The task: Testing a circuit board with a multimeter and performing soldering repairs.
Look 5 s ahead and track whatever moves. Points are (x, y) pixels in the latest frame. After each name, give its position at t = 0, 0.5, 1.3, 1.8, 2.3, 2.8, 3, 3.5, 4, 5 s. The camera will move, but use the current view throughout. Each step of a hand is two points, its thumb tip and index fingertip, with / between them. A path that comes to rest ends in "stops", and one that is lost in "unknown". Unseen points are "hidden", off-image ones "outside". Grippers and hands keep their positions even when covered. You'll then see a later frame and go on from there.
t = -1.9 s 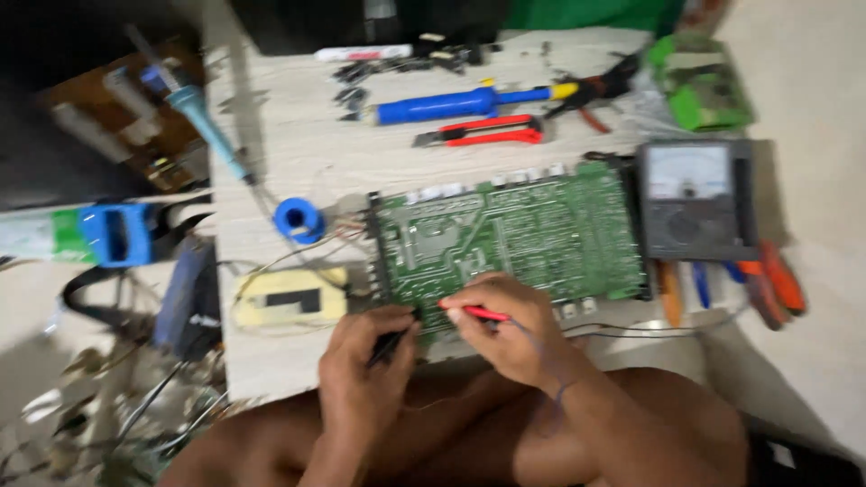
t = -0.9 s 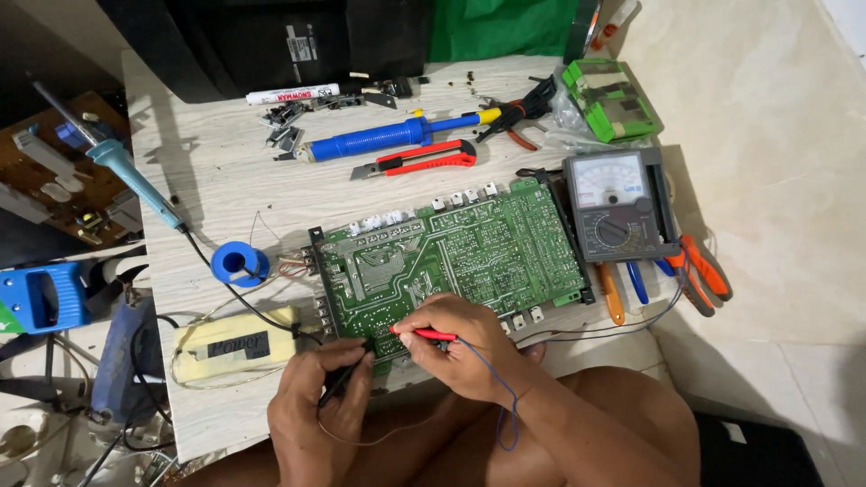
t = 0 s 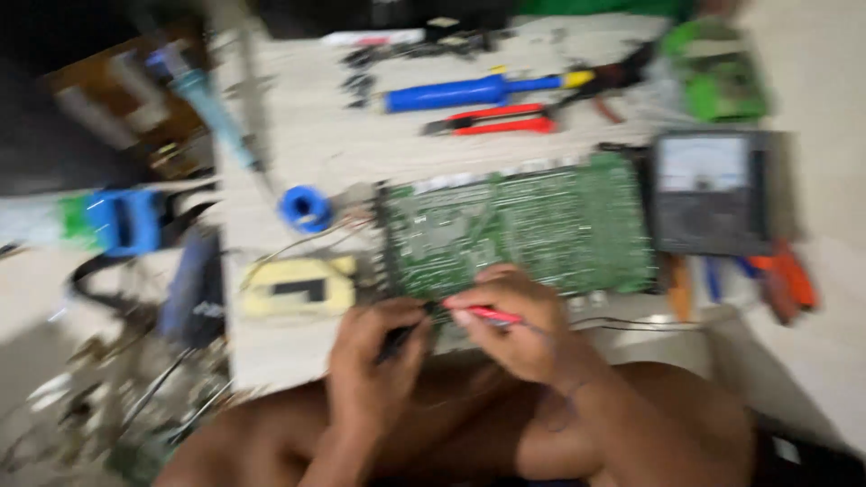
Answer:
red multimeter probe: (484, 313) (486, 312) (533, 281) (505, 313) (491, 318) (490, 313) (491, 311) (490, 309) (539, 295) (645, 387)
left hand: (425, 331)/(415, 319) (427, 333)/(415, 322) (415, 319)/(406, 314) (408, 313)/(414, 309) (412, 310)/(413, 305) (408, 313)/(412, 307) (407, 313)/(413, 308) (408, 314)/(413, 307) (408, 310)/(411, 307) (425, 330)/(418, 317)
right hand: (464, 319)/(456, 305) (466, 318)/(459, 306) (506, 279)/(499, 266) (481, 310)/(481, 303) (472, 315)/(466, 311) (467, 312)/(465, 305) (469, 308)/(466, 301) (467, 305)/(467, 299) (518, 288)/(516, 284) (666, 360)/(668, 361)

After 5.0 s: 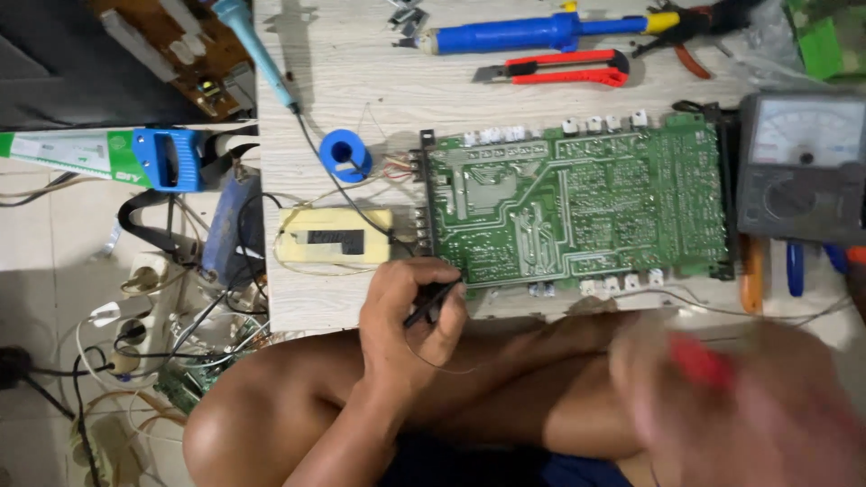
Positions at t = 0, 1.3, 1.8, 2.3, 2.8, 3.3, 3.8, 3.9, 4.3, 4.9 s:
red multimeter probe: (700, 363) (674, 215) (620, 174) (615, 174) (624, 170) (610, 193) (606, 200) (604, 201) (601, 208) (593, 215)
black multimeter probe: (429, 300) (429, 224) (415, 206) (415, 205) (413, 206) (416, 202) (556, 302) stops
left hand: (460, 290)/(453, 276) (458, 221)/(438, 170) (443, 225)/(430, 166) (439, 225)/(428, 170) (440, 224)/(427, 171) (442, 216)/(431, 162) (546, 327)/(569, 304) (548, 337)/(572, 313) (543, 335)/(566, 311) (555, 332)/(565, 308)
right hand: (728, 335)/(731, 337) (658, 219)/(659, 193) (610, 191)/(612, 155) (604, 192)/(603, 154) (613, 189)/(616, 149) (605, 208)/(603, 176) (600, 213)/(596, 184) (598, 215)/(593, 185) (594, 221)/(590, 193) (588, 226)/(582, 201)

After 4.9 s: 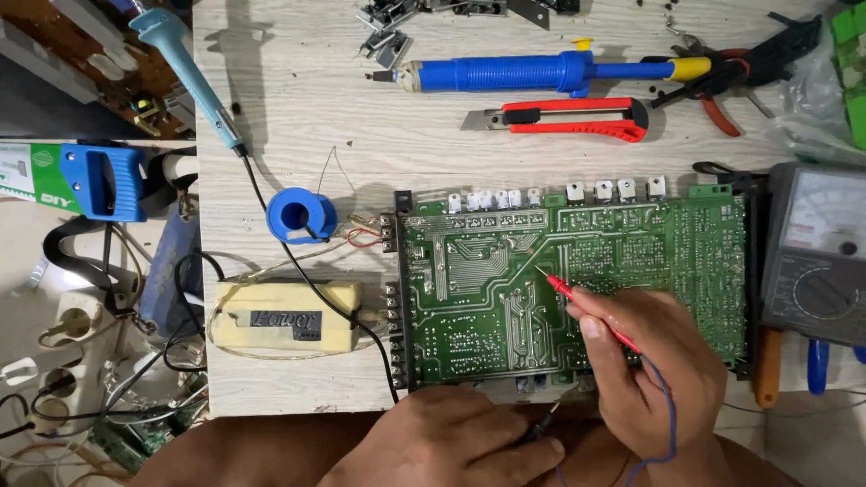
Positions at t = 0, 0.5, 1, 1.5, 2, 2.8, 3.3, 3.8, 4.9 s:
red multimeter probe: (591, 313) (589, 315) (581, 326) (559, 334) (557, 334) (569, 354) (551, 356) (524, 361) (512, 362)
black multimeter probe: (536, 430) (537, 433) (541, 435) (553, 453) (545, 452) (544, 457) hidden hidden hidden
left hand: (537, 466)/(551, 441) (539, 470)/(552, 442) (530, 472)/(558, 448) outside/(570, 461) (518, 477)/(572, 454) outside/(551, 467) (516, 486)/(554, 466) outside/(553, 471) (516, 486)/(533, 474)
right hand: (584, 323)/(579, 295) (582, 326)/(577, 298) (576, 337)/(569, 308) (556, 345)/(547, 315) (555, 345)/(546, 321) (565, 362)/(552, 340) (547, 366)/(534, 341) (525, 375)/(513, 349) (511, 374)/(500, 349)

